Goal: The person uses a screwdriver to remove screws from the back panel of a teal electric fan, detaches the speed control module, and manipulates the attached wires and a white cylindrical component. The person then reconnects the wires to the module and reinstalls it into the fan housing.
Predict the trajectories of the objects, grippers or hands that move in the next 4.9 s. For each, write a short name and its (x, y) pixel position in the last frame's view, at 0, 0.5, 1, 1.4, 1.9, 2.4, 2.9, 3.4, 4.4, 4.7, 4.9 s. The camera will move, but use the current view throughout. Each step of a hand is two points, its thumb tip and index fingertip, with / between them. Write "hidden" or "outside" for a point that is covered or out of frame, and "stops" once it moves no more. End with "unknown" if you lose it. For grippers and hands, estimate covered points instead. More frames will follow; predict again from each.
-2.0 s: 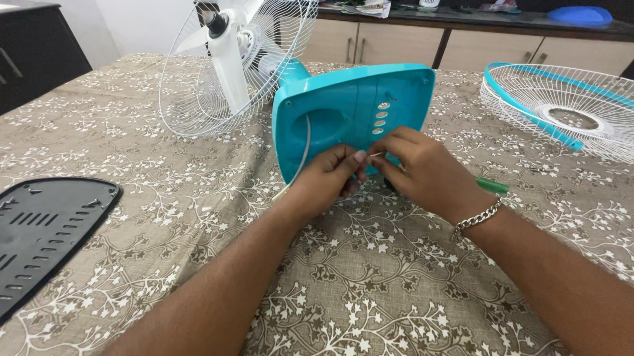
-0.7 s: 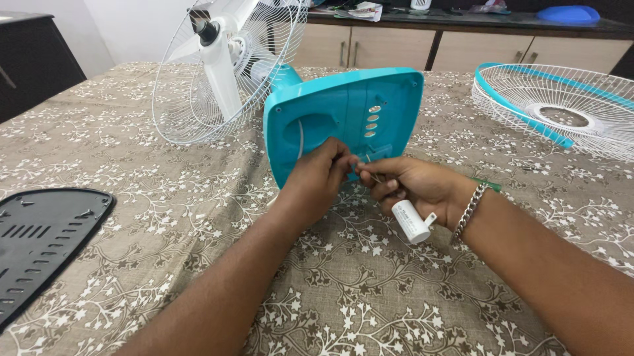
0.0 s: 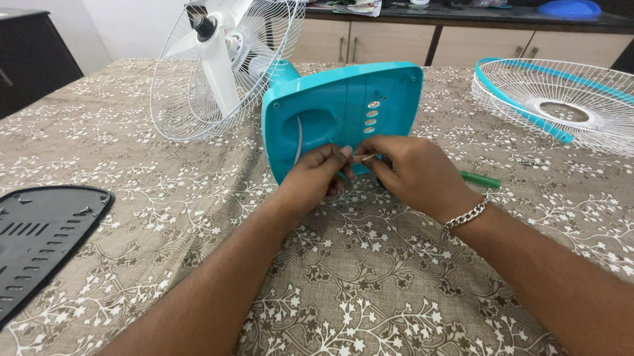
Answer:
white cylindrical capacitor with wires: (392, 218) (379, 218) (372, 215) (363, 211) (370, 209) (375, 211) (381, 209) (382, 209) (390, 211) (392, 211) (402, 213)
left hand: (347, 152)/(352, 167) (343, 146)/(340, 148) (356, 153)/(353, 151) (346, 149)/(340, 141) (347, 148)/(353, 144) (349, 153)/(352, 144) (350, 154)/(354, 147) (347, 152)/(355, 147) (350, 151)/(355, 150) (352, 157)/(356, 148) (338, 151)/(351, 138)
right hand: (365, 162)/(363, 154) (363, 152)/(349, 162) (359, 151)/(351, 155) (365, 148)/(360, 148) (366, 146)/(357, 149) (366, 149)/(358, 154) (365, 153)/(355, 156) (365, 153)/(357, 159) (368, 149)/(363, 162) (370, 150)/(363, 162) (369, 154)/(367, 168)

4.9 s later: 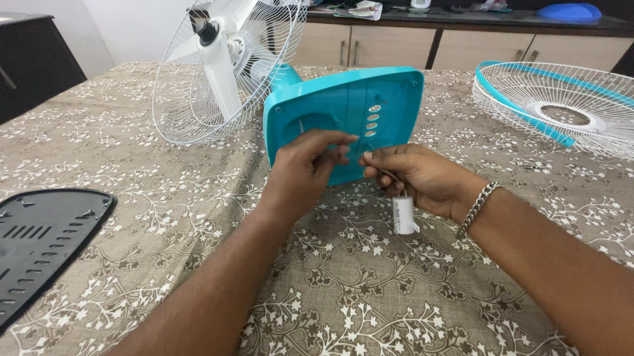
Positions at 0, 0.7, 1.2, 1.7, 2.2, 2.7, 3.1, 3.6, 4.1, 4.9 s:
white cylindrical capacitor with wires: (403, 216) (404, 224) (412, 216) (420, 208) (411, 210) (402, 211) (405, 216) (398, 212) (400, 203) (405, 206)
left hand: (340, 154)/(352, 141) (350, 165)/(354, 160) (346, 153)/(348, 160) (354, 164)/(359, 149) (346, 151)/(344, 154) (347, 159)/(351, 142) (349, 162)/(355, 157) (345, 159)/(343, 163) (343, 160)/(350, 151) (340, 156)/(344, 169)
right hand: (371, 156)/(368, 170) (370, 161)/(362, 172) (360, 164)/(363, 166) (374, 152)/(372, 170) (357, 163)/(361, 160) (366, 155)/(362, 168) (372, 154)/(366, 168) (359, 160)/(354, 170) (362, 158)/(355, 164) (356, 165)/(357, 160)

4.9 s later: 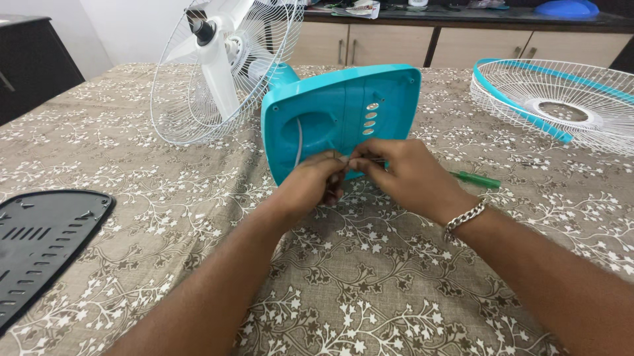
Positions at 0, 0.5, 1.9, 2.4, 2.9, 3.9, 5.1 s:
left hand: (340, 155)/(344, 169) (348, 162)/(349, 148) (345, 163)/(347, 159) (339, 154)/(346, 155) (346, 162)/(348, 153) (346, 163)/(349, 149) (348, 161)/(347, 146)
right hand: (356, 164)/(357, 160) (367, 152)/(366, 169) (362, 157)/(360, 174) (360, 161)/(359, 160) (366, 154)/(364, 166) (370, 150)/(366, 160) (366, 148)/(363, 160)

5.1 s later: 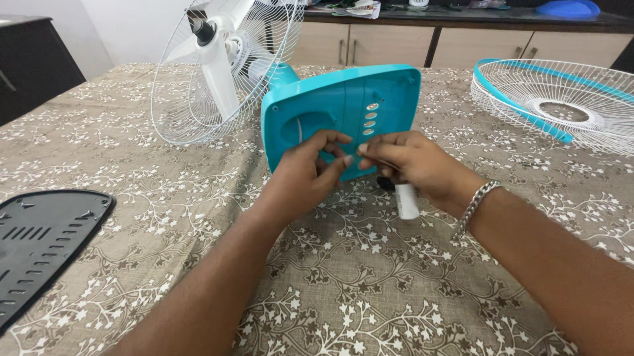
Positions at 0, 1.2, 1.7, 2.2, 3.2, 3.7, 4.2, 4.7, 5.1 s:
white cylindrical capacitor with wires: (406, 201) (401, 203) (410, 211) (408, 204) (405, 190) (407, 200) (410, 212) (400, 205) (393, 199)
left hand: (346, 161)/(345, 145) (335, 154)/(342, 154) (345, 163)/(347, 152) (342, 155)/(345, 164) (348, 159)/(342, 163) (349, 158)/(348, 151) (351, 164)/(351, 156) (343, 154)/(343, 158) (346, 159)/(349, 165)
right hand: (365, 147)/(362, 159) (357, 158)/(355, 160) (365, 157)/(364, 170) (359, 165)/(357, 156) (363, 158)/(358, 158) (361, 160)/(357, 165) (368, 156)/(361, 173) (358, 163)/(354, 158) (360, 167)/(359, 160)

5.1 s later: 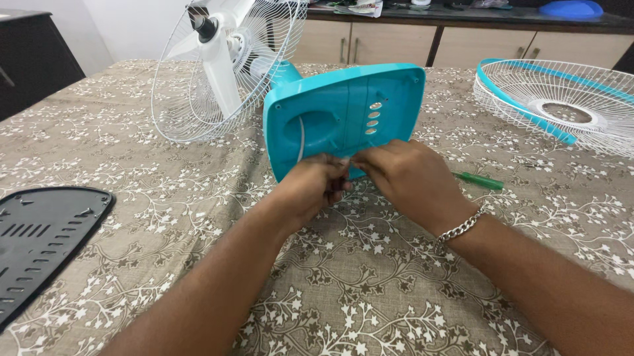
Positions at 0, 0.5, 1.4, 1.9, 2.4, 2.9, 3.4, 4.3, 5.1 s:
white cylindrical capacitor with wires: (395, 200) (385, 193) (349, 169) (359, 184) (370, 183) (373, 155) (360, 151) (391, 173) (437, 173)
black speed control switch module: (387, 185) (387, 185) (403, 170) (407, 165) (411, 172) (417, 189) (417, 189) (417, 189) (405, 189)
left hand: (348, 160)/(350, 166) (393, 188)/(383, 170) (354, 154)/(360, 145) (379, 197)/(370, 175) (390, 204)/(367, 163) (370, 172)/(350, 144) (365, 162)/(353, 144) (324, 204)/(315, 176) (390, 206)/(390, 174)
right hand: (362, 168)/(362, 161) (381, 123)/(375, 128) (403, 176)/(402, 170) (417, 151)/(403, 164) (397, 183)/(398, 145) (381, 138)/(376, 142) (384, 138)/(376, 145) (393, 127)/(372, 139) (430, 112)/(419, 131)

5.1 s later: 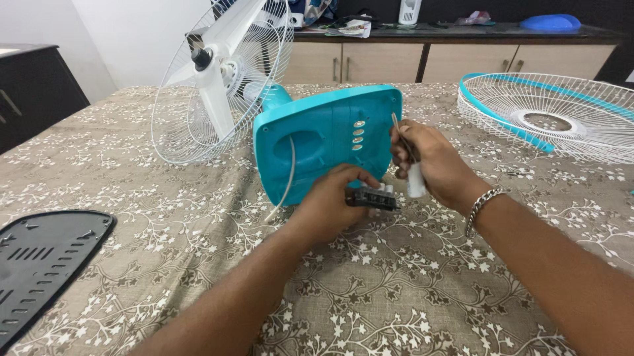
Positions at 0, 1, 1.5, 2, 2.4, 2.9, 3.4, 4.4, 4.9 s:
white cylindrical capacitor with wires: (416, 181) (401, 199) (392, 198) (387, 214) (383, 217) (392, 213) (395, 217) (400, 221) (399, 221)
black speed control switch module: (371, 199) (330, 170) (333, 190) (323, 151) (336, 161) (342, 167) stops
left hand: (374, 214)/(373, 184) (337, 172)/(323, 164) (348, 189)/(339, 162) (325, 159)/(313, 164) (331, 163)/(326, 168) (344, 177)/(349, 171) (344, 175)/(351, 169) (341, 180)/(346, 169) (340, 181)/(342, 167)
right hand: (406, 124)/(397, 142) (380, 145)/(370, 157) (368, 141)/(358, 149) (361, 151)/(359, 162) (356, 155)/(351, 164) (366, 159)/(361, 165) (360, 167)/(358, 175) (354, 176)/(354, 185) (354, 176)/(357, 185)

